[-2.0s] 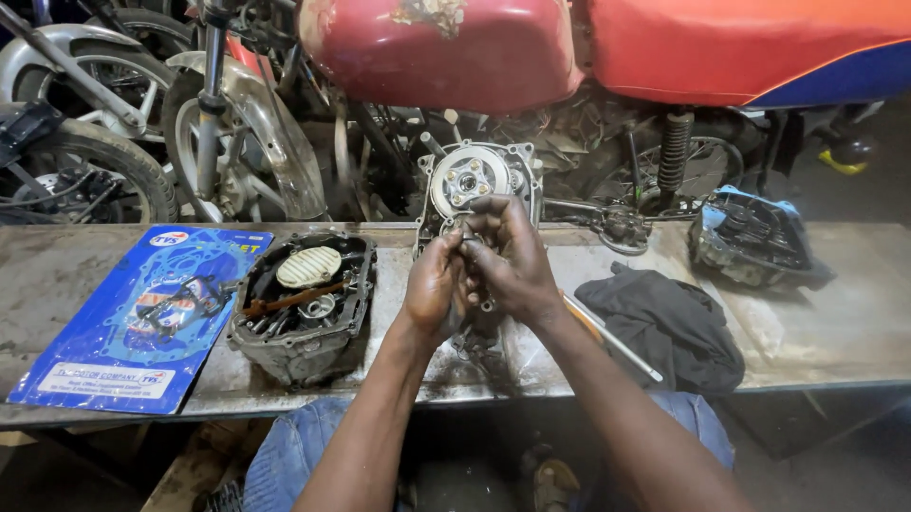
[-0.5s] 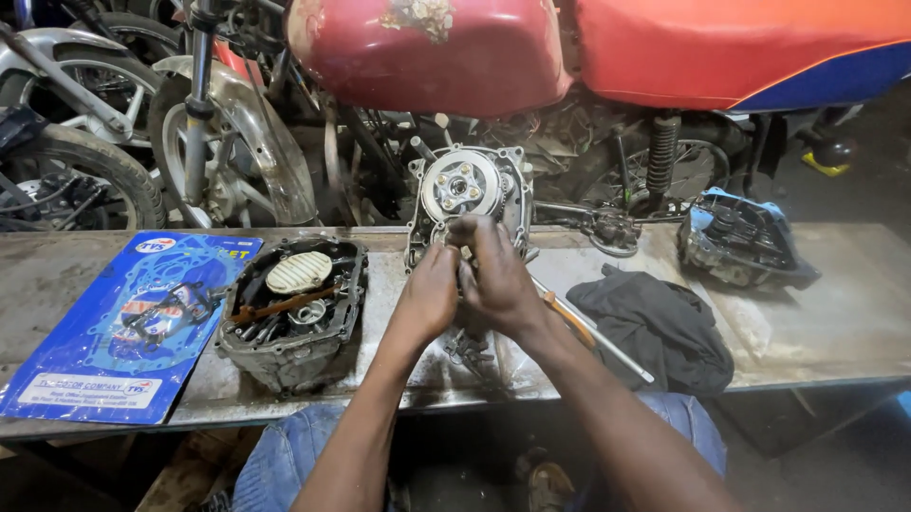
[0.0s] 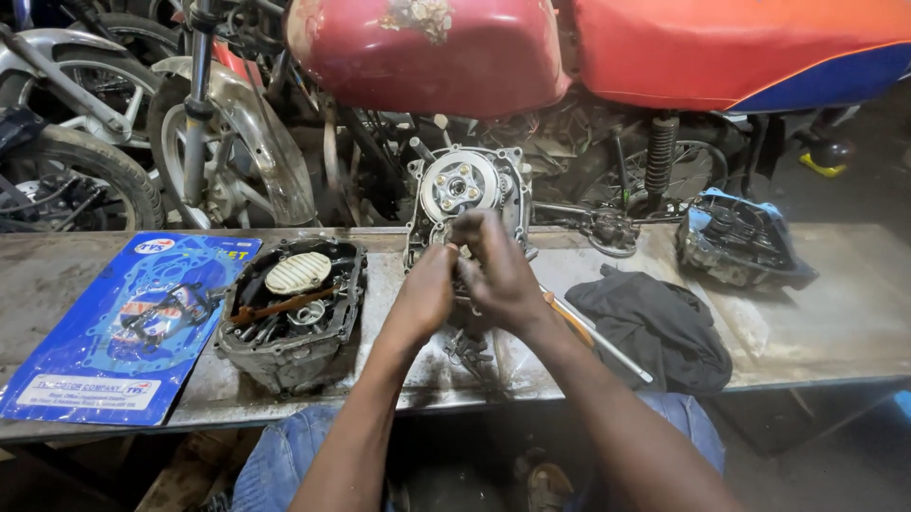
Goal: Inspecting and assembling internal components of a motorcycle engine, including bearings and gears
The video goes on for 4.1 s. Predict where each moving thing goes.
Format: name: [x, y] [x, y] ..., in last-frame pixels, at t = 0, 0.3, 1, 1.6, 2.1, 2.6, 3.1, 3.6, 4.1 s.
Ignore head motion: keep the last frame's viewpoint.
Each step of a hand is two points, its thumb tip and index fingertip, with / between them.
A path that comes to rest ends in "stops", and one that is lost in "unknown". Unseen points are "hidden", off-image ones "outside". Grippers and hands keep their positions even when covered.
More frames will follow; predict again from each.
left hand: [453, 267]/[464, 271] [465, 261]/[470, 284] [452, 241]/[476, 248] [459, 242]/[471, 263] [457, 243]/[461, 263] [479, 211]/[499, 228] [480, 215]/[488, 235] [480, 218]/[482, 244] [482, 217]/[489, 238]
right hand: [460, 258]/[455, 223] [455, 263]/[450, 237] [455, 260]/[455, 226] [459, 257]/[460, 214] [457, 260]/[458, 216] [476, 235]/[489, 194] [486, 234]/[492, 194] [485, 242]/[483, 203] [486, 240]/[486, 202]

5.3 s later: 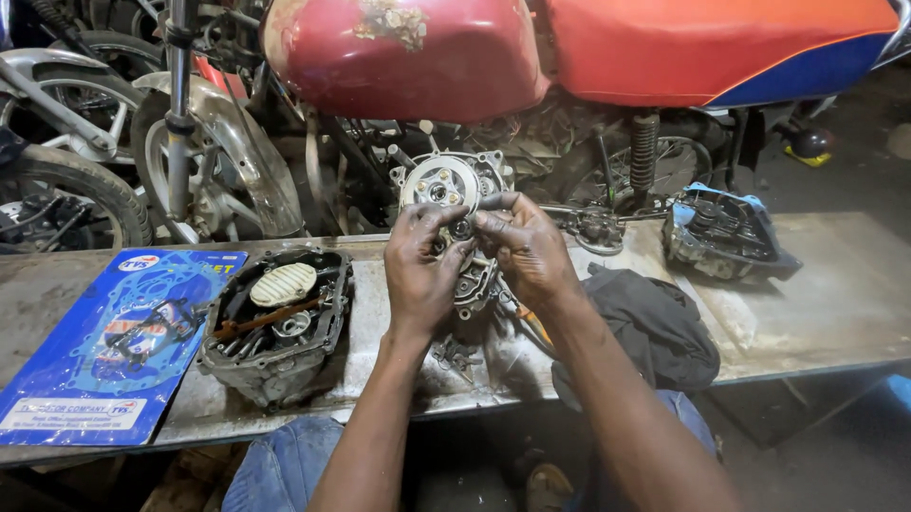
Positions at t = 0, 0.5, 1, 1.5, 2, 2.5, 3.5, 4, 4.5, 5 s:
small ball bearing: [461, 230] [467, 234] [460, 235] [418, 218] [382, 230] [459, 227] [420, 255] [446, 264] [441, 251] [434, 236]
star-shaped metal clutch lifter plate: [454, 353] [454, 353] [454, 353] [451, 347] [448, 341] [465, 236] [463, 222] [467, 236] [470, 248] [475, 241]
left hand: [469, 240]/[463, 212] [486, 243]/[466, 219] [477, 242]/[458, 223] [434, 228]/[421, 194] [386, 229]/[384, 208] [440, 225]/[443, 212] [379, 209]/[426, 207] [435, 226]/[439, 193] [465, 230]/[480, 230] [411, 221]/[445, 215]
right hand: [476, 220]/[485, 202] [485, 216]/[499, 196] [469, 225]/[472, 201] [458, 356]/[462, 360] [454, 359]/[449, 338] [473, 246]/[478, 225] [481, 228]/[461, 217] [450, 258]/[455, 275] [461, 237]/[452, 238] [477, 232]/[475, 248]

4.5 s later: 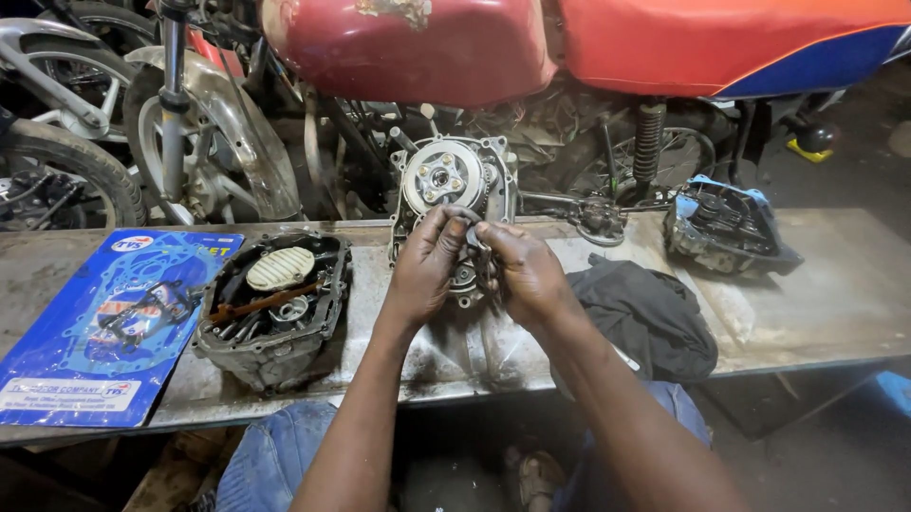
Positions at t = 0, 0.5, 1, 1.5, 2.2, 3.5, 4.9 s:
small ball bearing: [442, 238] [436, 222] [424, 222] [434, 220] [448, 217] [459, 228] [470, 225]
star-shaped metal clutch lifter plate: [474, 236] [481, 228] [473, 270] [450, 350] stops
left hand: [468, 217]/[483, 218] [412, 206]/[448, 201] [407, 207]/[437, 195] [429, 219]/[432, 205] [435, 216]/[437, 202] [453, 220]/[450, 215] [472, 238]/[465, 195]
right hand: [464, 225]/[454, 225] [480, 219]/[478, 235] [471, 281]/[479, 297] [457, 342]/[445, 333] [450, 225]/[441, 195] [464, 217]/[464, 222] [492, 216]/[485, 223]

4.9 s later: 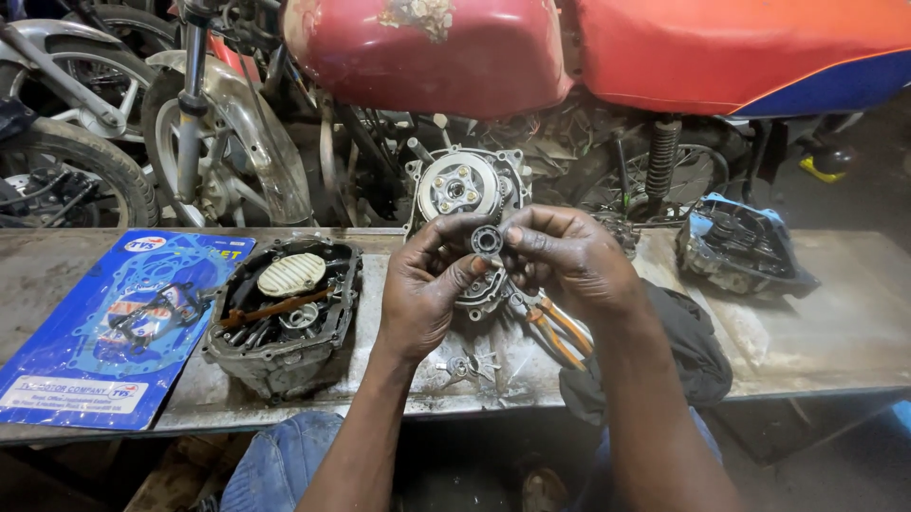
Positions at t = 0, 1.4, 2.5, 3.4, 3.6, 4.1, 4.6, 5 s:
small ball bearing: [487, 240] [474, 230] [468, 234] [471, 235] [468, 232] [486, 229] [504, 225] [495, 220]
left hand: [490, 254]/[484, 211] [468, 238]/[456, 217] [481, 246]/[464, 213] [465, 253]/[448, 223] [458, 244]/[450, 233] [471, 273]/[432, 230] [465, 272]/[430, 232] [464, 274]/[433, 232]
right hand: [510, 232]/[501, 239] [483, 243]/[480, 213] [489, 228]/[480, 232] [482, 232]/[478, 237] [480, 230]/[478, 236] [493, 229]/[495, 236] [514, 228]/[512, 232] [509, 221]/[507, 225]

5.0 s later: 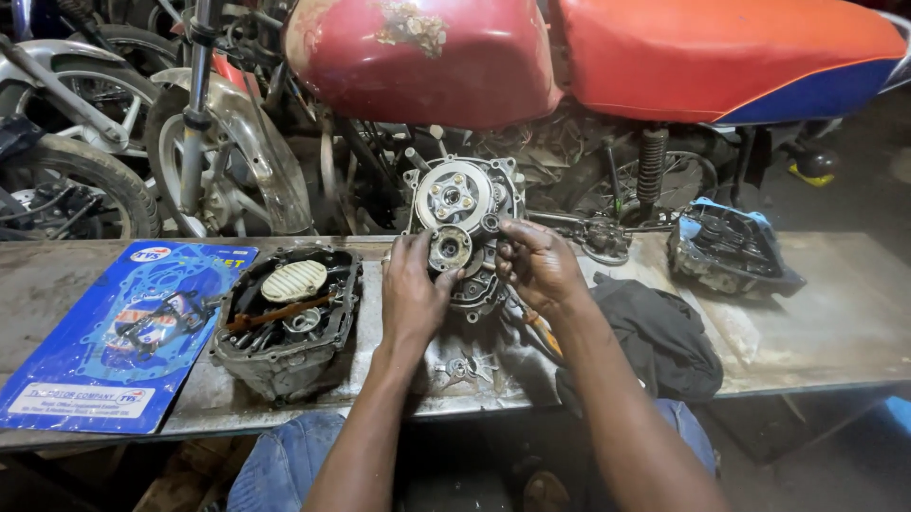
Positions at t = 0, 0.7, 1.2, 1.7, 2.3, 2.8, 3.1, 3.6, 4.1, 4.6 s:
small ball bearing: [491, 223] [478, 227] [505, 214] stops
left hand: [462, 276]/[432, 236] [461, 223]/[463, 201] [456, 205]/[451, 201] [449, 205]/[448, 199] [449, 205]/[444, 199] [450, 201]/[443, 201] [452, 207]/[444, 198] [444, 204]/[447, 198] [454, 203]/[450, 199] [452, 203]/[448, 195]
right hand: [504, 225]/[502, 229] [479, 225]/[476, 234] [511, 212]/[506, 214] stops

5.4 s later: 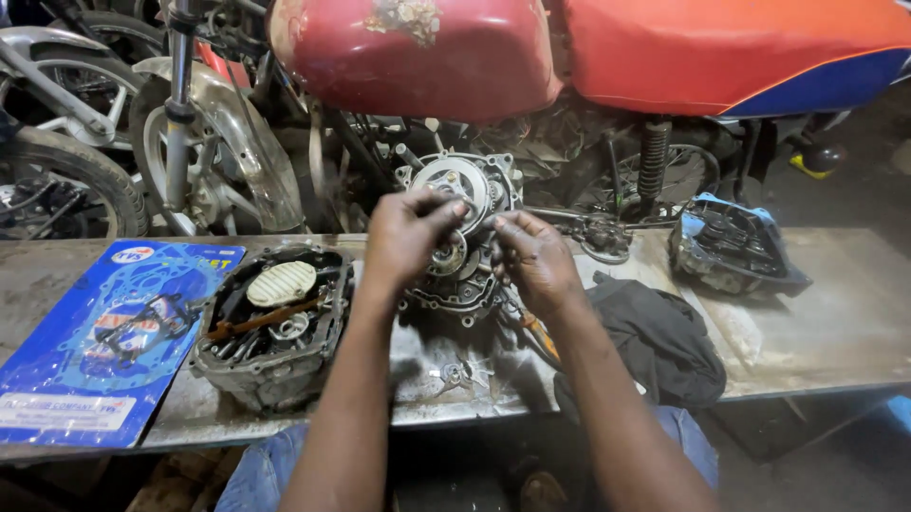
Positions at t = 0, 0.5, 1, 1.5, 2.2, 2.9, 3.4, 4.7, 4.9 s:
small ball bearing: [491, 222] [499, 220] [503, 218] [512, 216] [508, 216] [510, 217] [510, 218] [493, 221] [492, 222]
round cream ribbed cover: [282, 283] [282, 283] [282, 283] [282, 283] [282, 283] [282, 283] [282, 283] [243, 264] [167, 259]
left hand: [463, 211]/[460, 204] [425, 192]/[428, 196] [373, 179]/[378, 174] [293, 141]/[336, 134] [374, 220]/[373, 225] [339, 194]/[338, 202] [361, 247]/[352, 245] [223, 253]/[216, 252] [127, 264]/[112, 256]
right hand: [494, 221]/[488, 221] [504, 216]/[499, 216] [508, 216]/[505, 217] [516, 214]/[513, 215] [513, 217]/[510, 217] [515, 218]/[512, 218] [518, 215]/[512, 214] [497, 218]/[492, 218] [499, 225]/[494, 223]

